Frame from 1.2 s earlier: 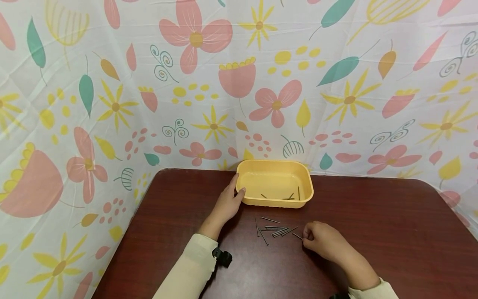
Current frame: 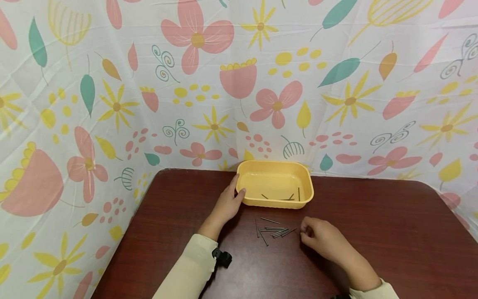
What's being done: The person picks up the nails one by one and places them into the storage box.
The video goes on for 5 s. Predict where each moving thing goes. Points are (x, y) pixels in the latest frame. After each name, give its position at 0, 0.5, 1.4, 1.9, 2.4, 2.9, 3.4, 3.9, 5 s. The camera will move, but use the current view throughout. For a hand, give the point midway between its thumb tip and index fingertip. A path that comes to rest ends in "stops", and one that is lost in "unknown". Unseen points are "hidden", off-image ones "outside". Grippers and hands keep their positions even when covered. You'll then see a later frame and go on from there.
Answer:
dark metal nail: (300, 231) (296, 216) (295, 189) (294, 181) (286, 183) (283, 187) (283, 189) (294, 183) (294, 183)
right hand: (311, 235) (307, 223) (305, 195) (303, 186) (295, 188) (291, 192) (291, 193) (294, 187) (294, 209)

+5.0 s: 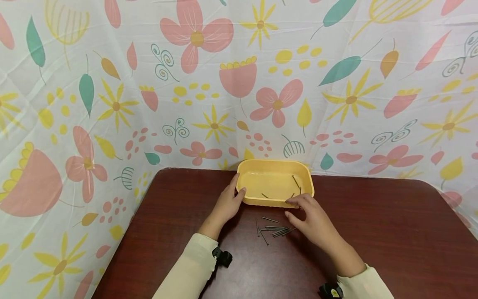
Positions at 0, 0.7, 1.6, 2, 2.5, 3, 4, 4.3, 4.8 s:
dark metal nail: (288, 233) hidden (282, 233) (281, 233) (280, 230) (279, 226) (279, 212) (282, 206) (285, 194)
right hand: (294, 208) (291, 229) (293, 235) (294, 235) (295, 234) (294, 231) (293, 220) (294, 213) (296, 200)

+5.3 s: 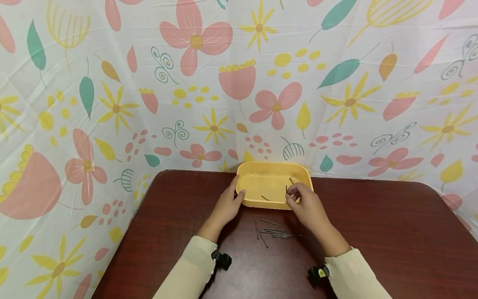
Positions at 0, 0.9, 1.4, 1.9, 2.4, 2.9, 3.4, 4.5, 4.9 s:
dark metal nail: (286, 190) (274, 198) stops
dark metal nail: (294, 236) (294, 236) (294, 236) (294, 236) (294, 236) hidden hidden (283, 234) (282, 234)
right hand: (295, 195) (292, 192) (292, 192) (294, 201) (292, 210) (289, 223) (291, 231) (293, 235) (293, 236)

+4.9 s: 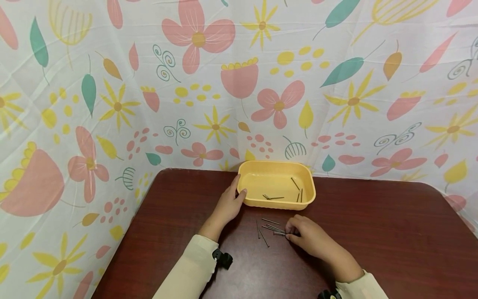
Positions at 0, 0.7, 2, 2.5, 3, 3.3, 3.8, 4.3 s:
dark metal nail: (283, 233) (283, 226) (286, 206) (287, 196) (289, 191) (289, 190) (285, 196) (285, 196)
right hand: (295, 236) (295, 228) (296, 211) (298, 202) (299, 196) (299, 196) (297, 193) (294, 192)

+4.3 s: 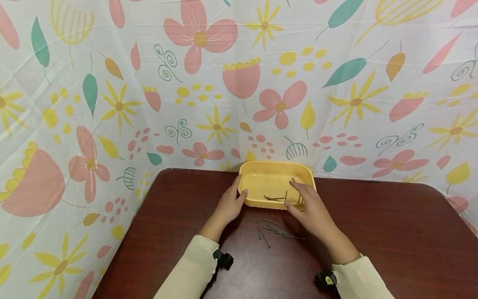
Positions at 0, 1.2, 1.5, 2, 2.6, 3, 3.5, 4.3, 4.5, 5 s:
dark metal nail: (296, 238) (296, 238) (296, 238) hidden hidden hidden (287, 234) stops
right hand: (296, 193) (298, 208) (295, 212) (292, 220) (291, 231) (291, 234) (294, 234) stops

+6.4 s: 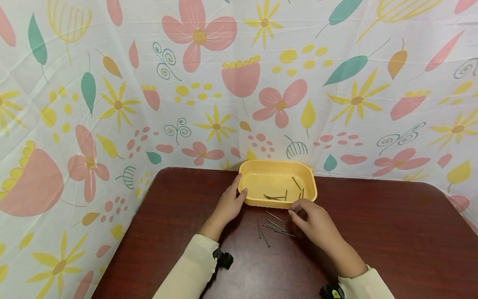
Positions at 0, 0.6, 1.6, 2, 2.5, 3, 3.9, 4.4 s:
dark metal nail: (290, 210) (293, 196) (290, 186) (288, 189) (270, 193) stops
right hand: (298, 212) (301, 198) (299, 187) (297, 191) (298, 187) (298, 191) (298, 202) (296, 211)

